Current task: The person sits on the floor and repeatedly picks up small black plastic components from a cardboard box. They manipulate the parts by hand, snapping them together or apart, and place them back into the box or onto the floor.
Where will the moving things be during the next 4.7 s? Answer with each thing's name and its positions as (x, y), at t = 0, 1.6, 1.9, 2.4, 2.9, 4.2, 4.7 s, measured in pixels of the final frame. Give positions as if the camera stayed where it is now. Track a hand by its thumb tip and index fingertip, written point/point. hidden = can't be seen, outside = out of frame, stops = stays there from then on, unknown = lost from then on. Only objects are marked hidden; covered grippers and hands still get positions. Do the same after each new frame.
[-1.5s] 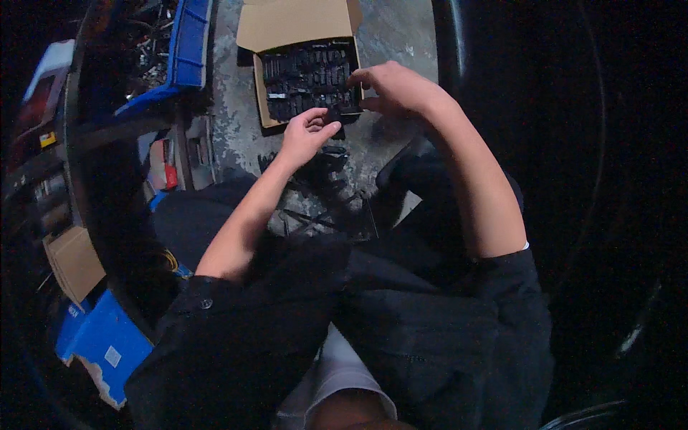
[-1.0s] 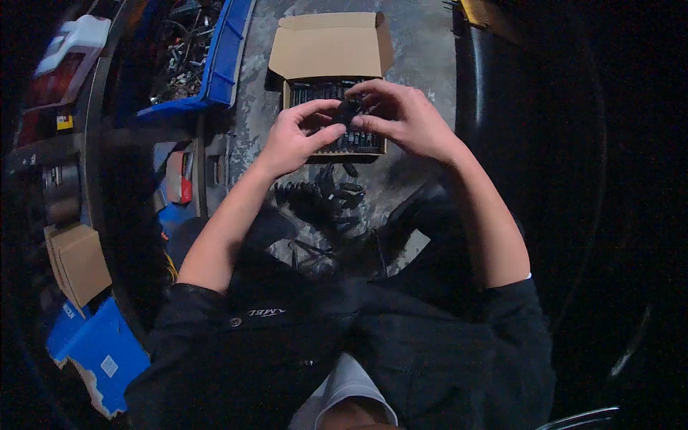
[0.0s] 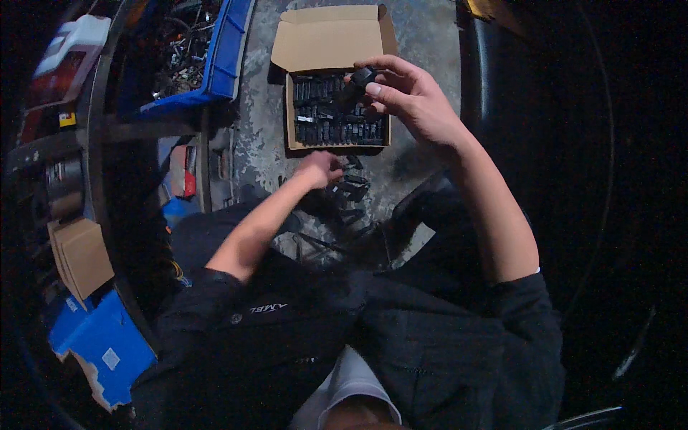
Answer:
black plastic clip: (358, 83) (343, 97) (346, 97) (342, 103) (349, 107) (347, 143) hidden
left hand: (339, 173)/(335, 164) (328, 113)/(318, 93) (329, 110)/(325, 99) (342, 120)/(337, 97) (340, 121)/(355, 91) (344, 145)/(344, 143) (336, 152)/(331, 143)
right hand: (367, 88)/(356, 66) (362, 107)/(361, 83) (360, 108)/(357, 86) (359, 114)/(356, 95) (361, 105)/(356, 89) (383, 125)/(383, 108) (382, 126)/(380, 107)

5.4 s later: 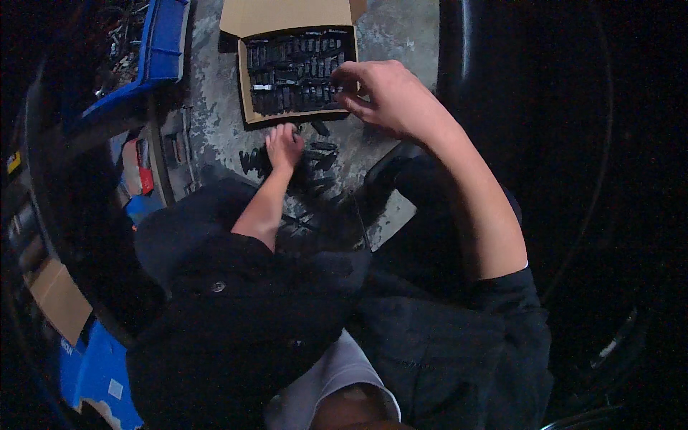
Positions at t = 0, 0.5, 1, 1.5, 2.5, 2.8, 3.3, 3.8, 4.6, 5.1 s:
black plastic clip: hidden hidden (307, 132) (320, 105) (281, 79) (308, 71) (307, 83) (301, 102) hidden hidden
left hand: (297, 138)/(292, 130) (316, 145)/(319, 128) (318, 140)/(315, 134) (318, 117)/(311, 99) (269, 106)/(261, 78) (281, 118)/(284, 89) (228, 161)/(225, 134) (225, 197)/(223, 169) (236, 195)/(237, 166) (246, 193)/(247, 169)
right hand: (345, 95)/(339, 76) (347, 101)/(340, 80) (344, 101)/(335, 82) (345, 102)/(333, 76) (308, 70)/(302, 71) (298, 78)/(299, 63) (300, 104)/(301, 81) (296, 107)/(301, 97) (344, 138)/(349, 131) (337, 146)/(344, 141)

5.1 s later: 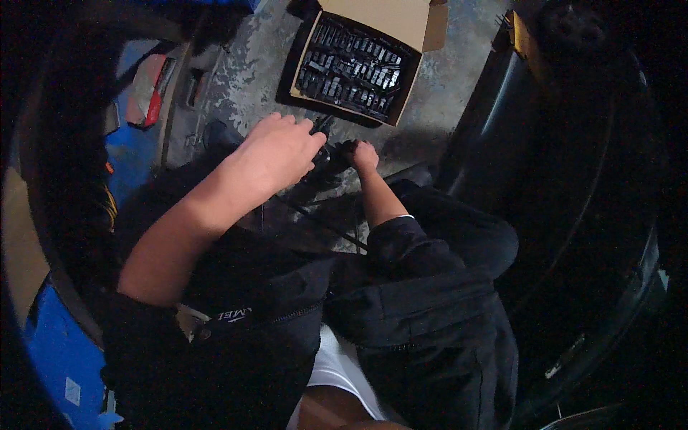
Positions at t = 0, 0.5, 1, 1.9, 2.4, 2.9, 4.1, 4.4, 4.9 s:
black plastic clip: (350, 149) (339, 123) (399, 87) (420, 84) (410, 91) (373, 83) (303, 87) hidden hidden
left hand: (304, 165)/(315, 140) (320, 131)/(335, 94) (379, 87)/(381, 68) (394, 85)/(399, 62) (386, 91)/(420, 78) (351, 82)/(363, 70) (300, 93)/(302, 86) (297, 128)/(293, 120) (323, 132)/(319, 117)
right hand: (349, 150)/(355, 148) (352, 134)/(356, 124) (412, 116)/(407, 91) (433, 106)/(428, 85) (422, 103)/(416, 80) (426, 93)/(421, 70) (435, 90)/(425, 79) (443, 90)/(434, 76) (432, 96)/(420, 83)

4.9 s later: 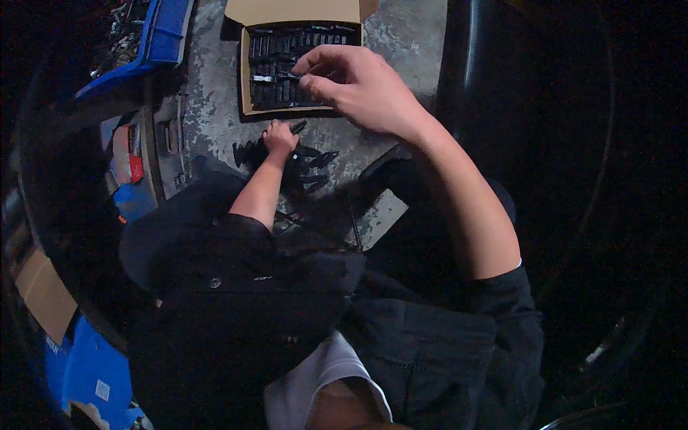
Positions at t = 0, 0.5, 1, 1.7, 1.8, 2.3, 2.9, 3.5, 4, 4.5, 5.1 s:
black plastic clip: (286, 131) (301, 102) (264, 65) (291, 116) (293, 120) (266, 80) (251, 47) hidden hidden hidden hidden
black plastic clip: hidden hidden hidden hidden hidden hidden hidden hidden hidden (241, 145) (268, 107)
left hand: (297, 136)/(291, 123) (300, 114)/(296, 92) (266, 84)/(267, 61) (289, 130)/(284, 110) (290, 134)/(287, 113) (270, 88)/(260, 84) (256, 51)/(244, 50) (250, 52)/(238, 53) (246, 141)/(235, 138) (249, 148)/(240, 140) (260, 117)/(272, 95)
right hand: (309, 82)/(302, 72) (327, 87)/(320, 65) (296, 81)/(295, 51) (314, 119)/(316, 103) (316, 121)/(317, 105) (307, 134)/(305, 113) (328, 151)/(322, 129) (324, 148)/(318, 126) (324, 151)/(317, 128) (324, 148)/(316, 126) (304, 115)/(286, 76)

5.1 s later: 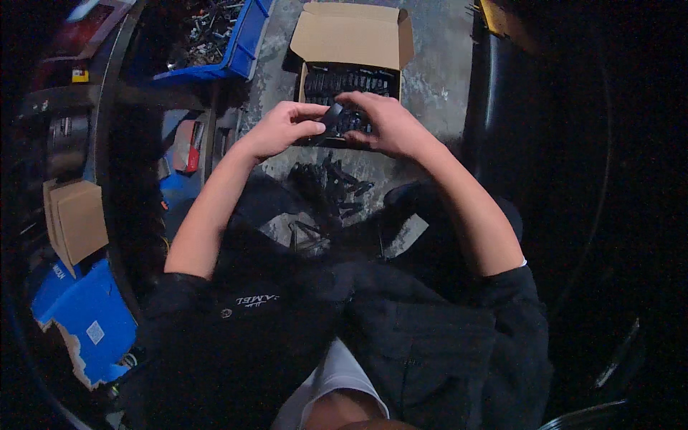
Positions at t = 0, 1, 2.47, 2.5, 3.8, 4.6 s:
black plastic clip: (328, 121) (318, 106) (345, 108) (344, 109) (311, 86) hidden
left hand: (321, 127)/(330, 115) (299, 97)/(319, 97) (329, 117)/(329, 100) (329, 118)/(329, 101) (314, 90)/(307, 85) (283, 119)/(274, 116)
right hand: (355, 130)/(344, 99) (342, 108)/(340, 90) (359, 115)/(358, 101) (359, 115)/(359, 101) (376, 145)/(373, 130) (363, 141)/(364, 128)

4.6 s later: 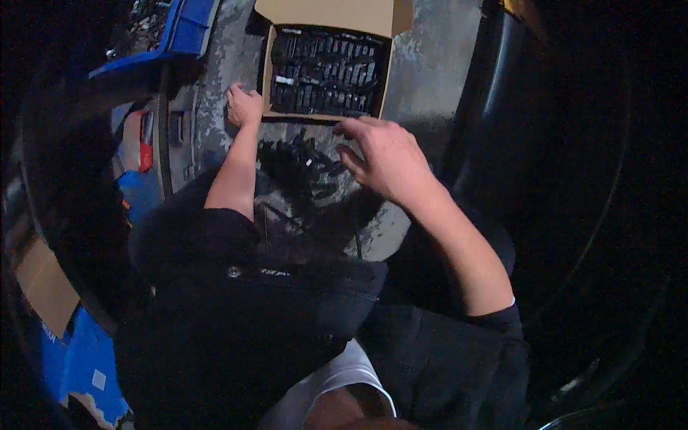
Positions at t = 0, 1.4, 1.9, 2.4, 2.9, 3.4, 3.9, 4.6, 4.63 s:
black plastic clip: hidden (332, 132) (315, 138) (302, 119) (305, 126) (305, 136) (295, 91) (291, 39) (292, 40)
left hand: (248, 92)/(237, 89) (318, 143)/(324, 118) (285, 149)/(300, 102) (288, 148)/(279, 88) (286, 147)/(278, 104) (296, 146)/(303, 117) (299, 97)/(293, 85) (295, 49)/(286, 46) (296, 48)/(287, 44)
right hand: (344, 153)/(347, 134) (352, 141)/(347, 118) (326, 163)/(331, 125) (325, 145)/(332, 110) (328, 145)/(324, 111) (319, 151)/(332, 122) (334, 156)/(337, 134) (345, 163)/(344, 144) (345, 163)/(345, 145)

